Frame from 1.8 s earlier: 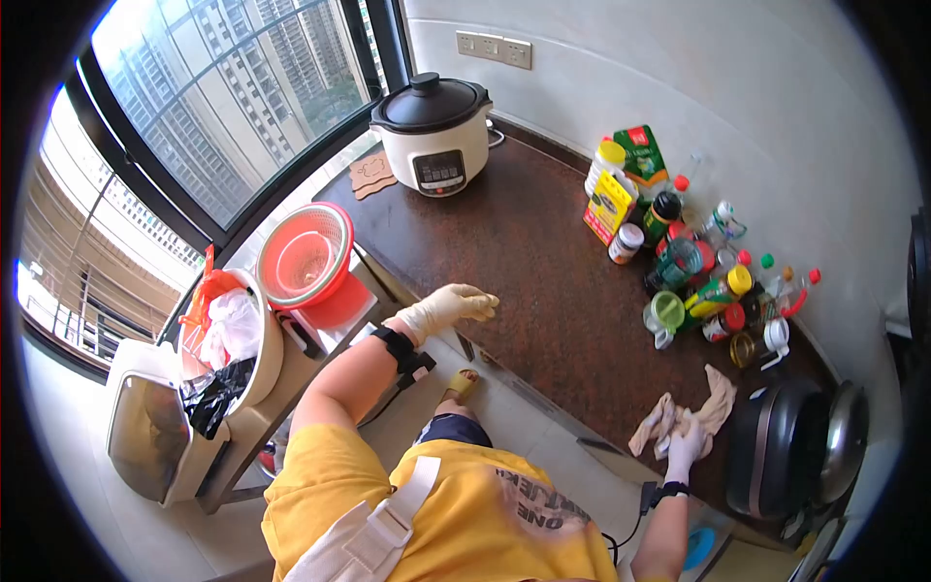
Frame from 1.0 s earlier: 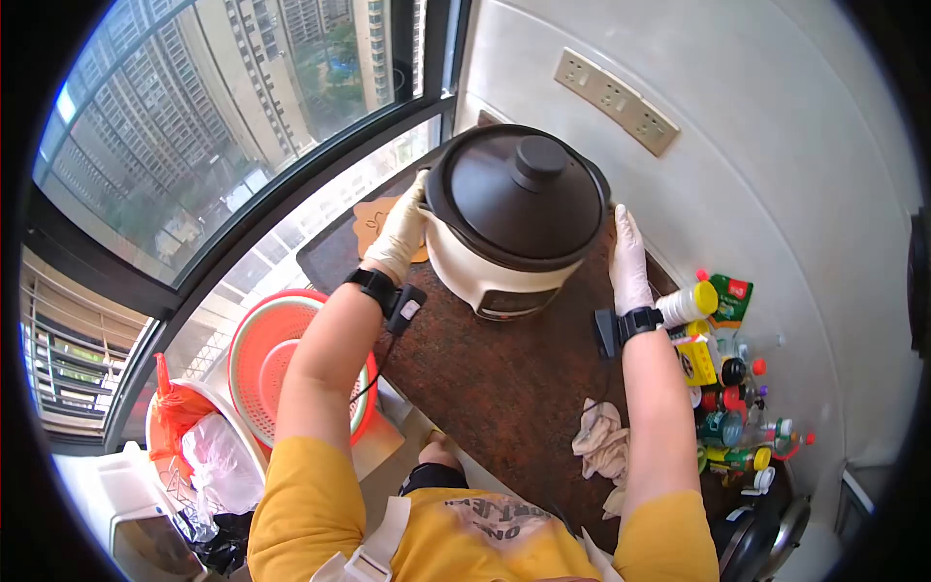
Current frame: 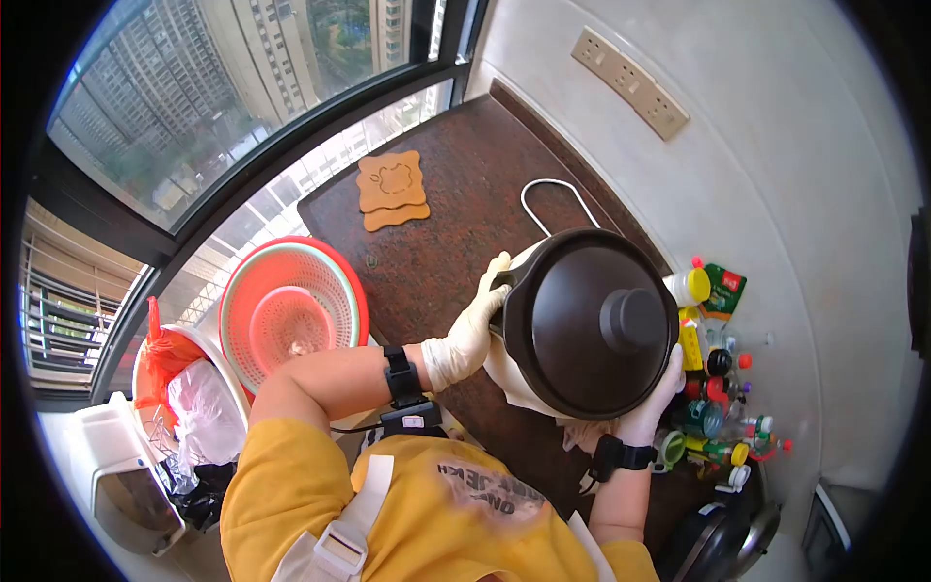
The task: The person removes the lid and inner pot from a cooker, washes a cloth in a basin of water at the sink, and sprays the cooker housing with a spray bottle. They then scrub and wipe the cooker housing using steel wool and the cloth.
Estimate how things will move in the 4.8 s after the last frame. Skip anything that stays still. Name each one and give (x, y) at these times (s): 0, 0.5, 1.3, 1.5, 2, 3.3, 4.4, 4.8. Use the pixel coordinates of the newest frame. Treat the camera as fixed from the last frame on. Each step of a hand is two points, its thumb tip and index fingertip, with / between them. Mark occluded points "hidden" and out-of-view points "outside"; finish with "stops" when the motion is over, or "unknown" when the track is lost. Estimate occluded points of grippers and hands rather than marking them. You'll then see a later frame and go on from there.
white electric cooker housing: (560, 349) (565, 376) (566, 373) (569, 373) (578, 369) (578, 359) stops
dark round cooker lid with knob: (601, 323) (609, 360) (720, 363) (781, 408) (625, 487) (609, 467) stops
dark ceramic inner pot: hidden hidden (593, 359) (593, 359) (593, 359) (594, 358) (742, 471) (677, 547)
left hand: (503, 285)/(509, 255) (514, 318)/(519, 287) (514, 322)/(521, 288) (517, 319)/(524, 288) (515, 318)/(525, 292) (541, 352)/(512, 355) (743, 485)/(707, 492) (675, 555)/(656, 557)
right hand: (684, 345)/(661, 321) (706, 377)/(721, 353) (732, 384)/(767, 324) (799, 419)/(819, 378) (635, 484)/(661, 457) (674, 368)/(684, 341) (801, 469)/(807, 444) (716, 548)/(729, 532)

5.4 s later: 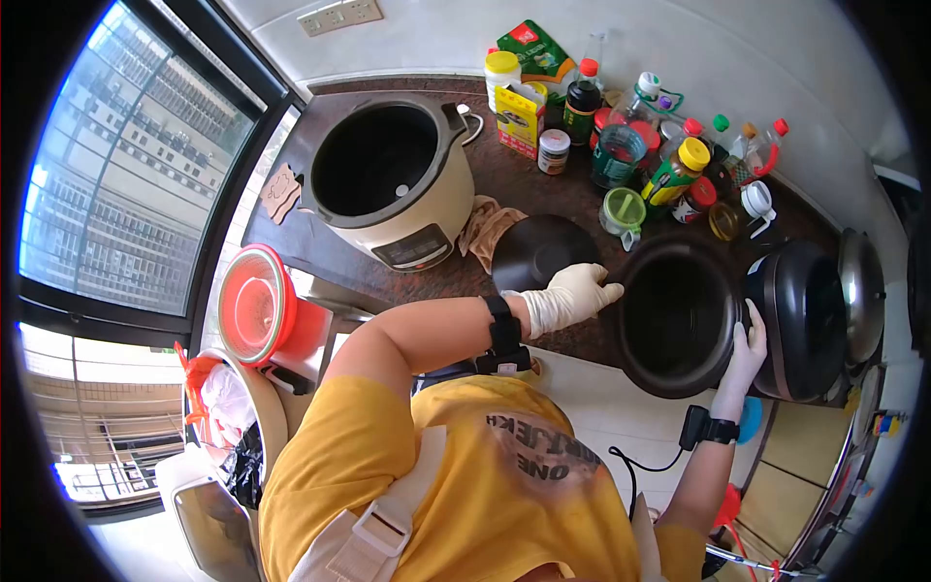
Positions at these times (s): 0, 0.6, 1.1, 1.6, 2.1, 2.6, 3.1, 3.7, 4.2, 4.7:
dark round cooker lid with knob: (544, 255) (544, 255) (544, 255) (543, 260) (549, 261) (559, 267) (644, 344) (747, 464) hidden hidden
dark ceramic inner pot: (676, 316) (694, 304) (694, 305) (694, 305) (694, 305) (694, 305) (694, 305) (694, 305) (694, 305) hidden
pinkish beige cloth: (487, 228) (487, 228) (487, 228) (494, 216) (493, 291) (385, 273) (509, 370) (729, 491) (777, 504) (791, 535)
left hand: (619, 287)/(606, 284) (647, 266)/(630, 256) (489, 268)/(507, 241) (492, 249)/(509, 208) (487, 279)/(494, 268) (338, 224)/(381, 222) (479, 354)/(504, 319) (754, 490)/(755, 484) (794, 504)/(792, 502) (824, 391)/(837, 370)
right hand: (739, 323)/(750, 298) (759, 327)/(761, 308) (600, 349)/(601, 328) (537, 275)/(537, 237) (566, 269)/(578, 232) (559, 257)/(572, 234) (547, 329)/(562, 295) (701, 516)/(703, 504) (796, 494)/(800, 487) (807, 544)/(810, 536)

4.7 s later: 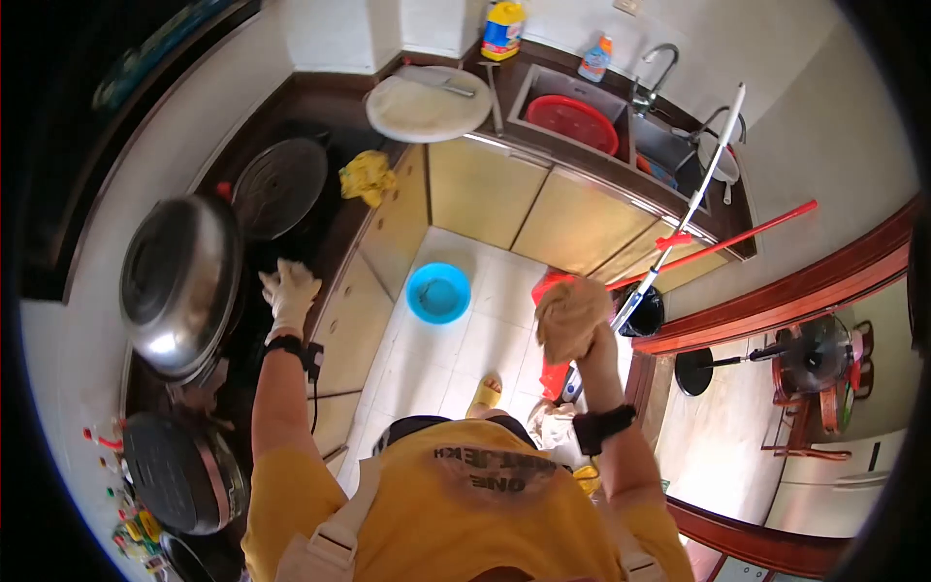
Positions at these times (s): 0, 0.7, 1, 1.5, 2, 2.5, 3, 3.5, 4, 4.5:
pinkish beige cloth: (570, 317) (587, 124) (596, 112) stops
grey cloth with dark edging: (288, 279) (490, 155) (574, 103) (556, 121) (572, 114) (562, 144) (589, 86) (580, 106) (600, 96) (600, 111)
left hand: (312, 288)/(285, 263) (477, 139)/(486, 142) (555, 94)/(568, 100) (560, 116)/(542, 120) (558, 118)/(564, 131) (548, 149)/(541, 152) (580, 76)/(588, 85) (574, 106)/(581, 117) (597, 97)/(603, 103) (605, 118)/(604, 118)
right hand: (594, 309)/(577, 298) (611, 124)/(604, 124) (592, 99)/(585, 94) (564, 135)/(557, 119) (592, 93)/(587, 97) (570, 145)/(567, 144) (604, 89)/(590, 91) (576, 101)/(578, 104) (597, 85)/(588, 81) (593, 98)/(583, 95)

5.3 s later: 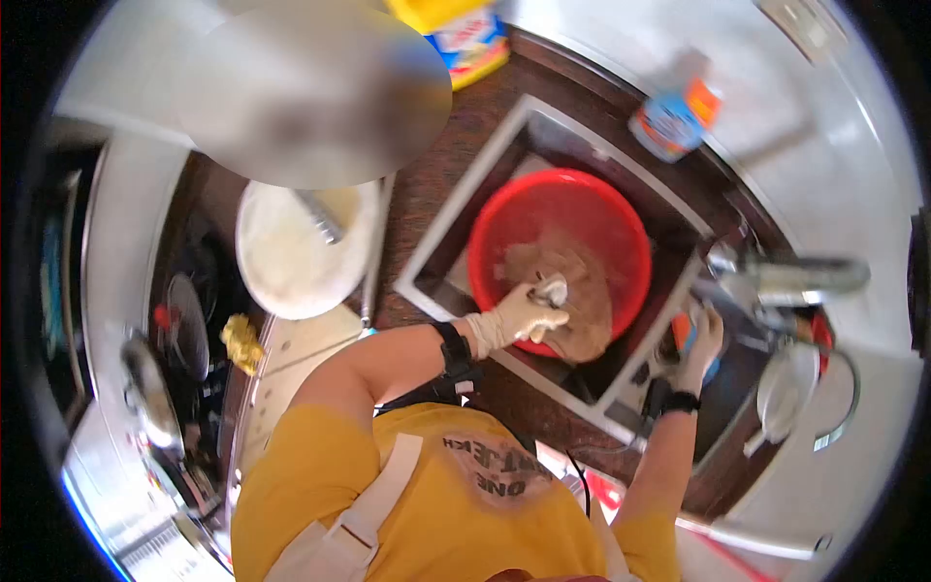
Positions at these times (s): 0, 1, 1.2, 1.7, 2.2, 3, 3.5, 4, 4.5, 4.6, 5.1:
grey cloth with dark edging: (550, 294) (278, 436) (257, 483) (285, 568) outside outside (263, 581) (239, 568) (203, 553) stops
blue spray bottle with orange trigger head: (695, 343) hidden hidden (239, 543) (225, 546) (214, 537) (222, 549) (220, 552) (209, 542) (205, 539) (205, 528)
left hand: (569, 311)/(556, 313) (250, 418)/(276, 436) (241, 476)/(253, 483) (282, 575)/(276, 563) outside outside (262, 581)/(261, 580) (234, 569)/(233, 562) (196, 551)/(202, 550) stops
right hand: (702, 307)/(709, 297) (391, 483)/(391, 464) (262, 496)/(237, 478) (234, 547)/(224, 544) (212, 552)/(206, 549) (200, 537)/(196, 533) (216, 555)/(210, 551) (211, 551)/(206, 547) (197, 540)/(192, 534) (194, 539)/(189, 532) (192, 532)/(190, 527)

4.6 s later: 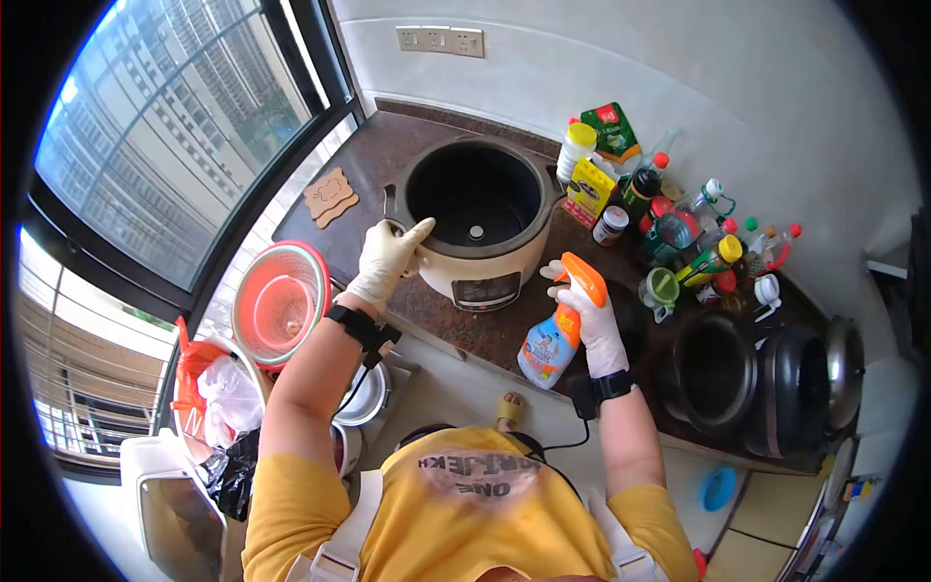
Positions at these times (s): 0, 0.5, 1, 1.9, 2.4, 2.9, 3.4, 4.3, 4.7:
white electric cooker housing: (474, 223) (452, 240) (432, 249) (444, 205) (462, 202) stops
grey cloth with dark edging: (406, 247) (372, 213) (365, 210) (354, 205) (376, 206) (323, 204) (289, 205) (311, 200) (314, 207)
blue spray bottle with orange trigger head: (559, 332) (573, 310) (573, 310) (556, 306) (548, 278) (467, 82) (399, 93) (463, 86) (385, 122)
left hand: (431, 218)/(416, 243) (398, 213)/(389, 212) (413, 185)/(410, 173) (394, 174)/(373, 179) (403, 167)/(385, 195) (339, 184)/(332, 195) (297, 188)/(295, 195) (325, 198)/(311, 168) (321, 212)/(317, 181)
right hand: (564, 288)/(560, 258) (566, 276)/(561, 259) (553, 287)/(548, 265) (533, 290)/(535, 265) (527, 270)/(525, 236) (463, 90)/(449, 81) (396, 97)/(394, 93) (460, 88)/(459, 87) (387, 124)/(379, 127)

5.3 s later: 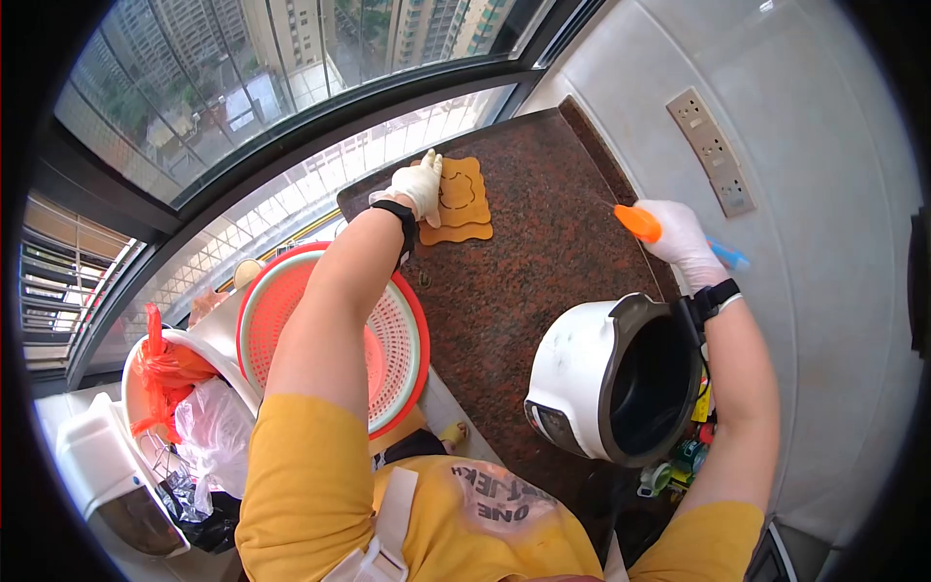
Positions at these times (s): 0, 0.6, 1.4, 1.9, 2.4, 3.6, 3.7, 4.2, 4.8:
grey cloth with dark edging: (407, 198) (397, 188) (399, 197) (422, 199) (432, 196) (431, 197) (433, 197) (479, 227) (479, 399)
blue spray bottle with orange trigger head: (672, 236) (596, 254) (577, 203) (675, 218) (651, 190) (730, 285) (738, 306) (735, 373) (714, 394)
left hand: (429, 222)/(439, 152) (412, 182)/(414, 164) (412, 193)/(415, 158) (434, 200)/(443, 158) (449, 205)/(444, 164) (448, 204)/(445, 159) (447, 207)/(445, 159) (498, 224)/(502, 191) (495, 401)/(498, 378)
right hand: (643, 225)/(638, 217) (551, 279)/(547, 270) (543, 196)/(542, 190) (656, 198)/(652, 191) (644, 194)/(635, 179) (721, 284)/(719, 271) (731, 305)/(734, 292) (735, 352)/(742, 332) (725, 372)/(738, 349)

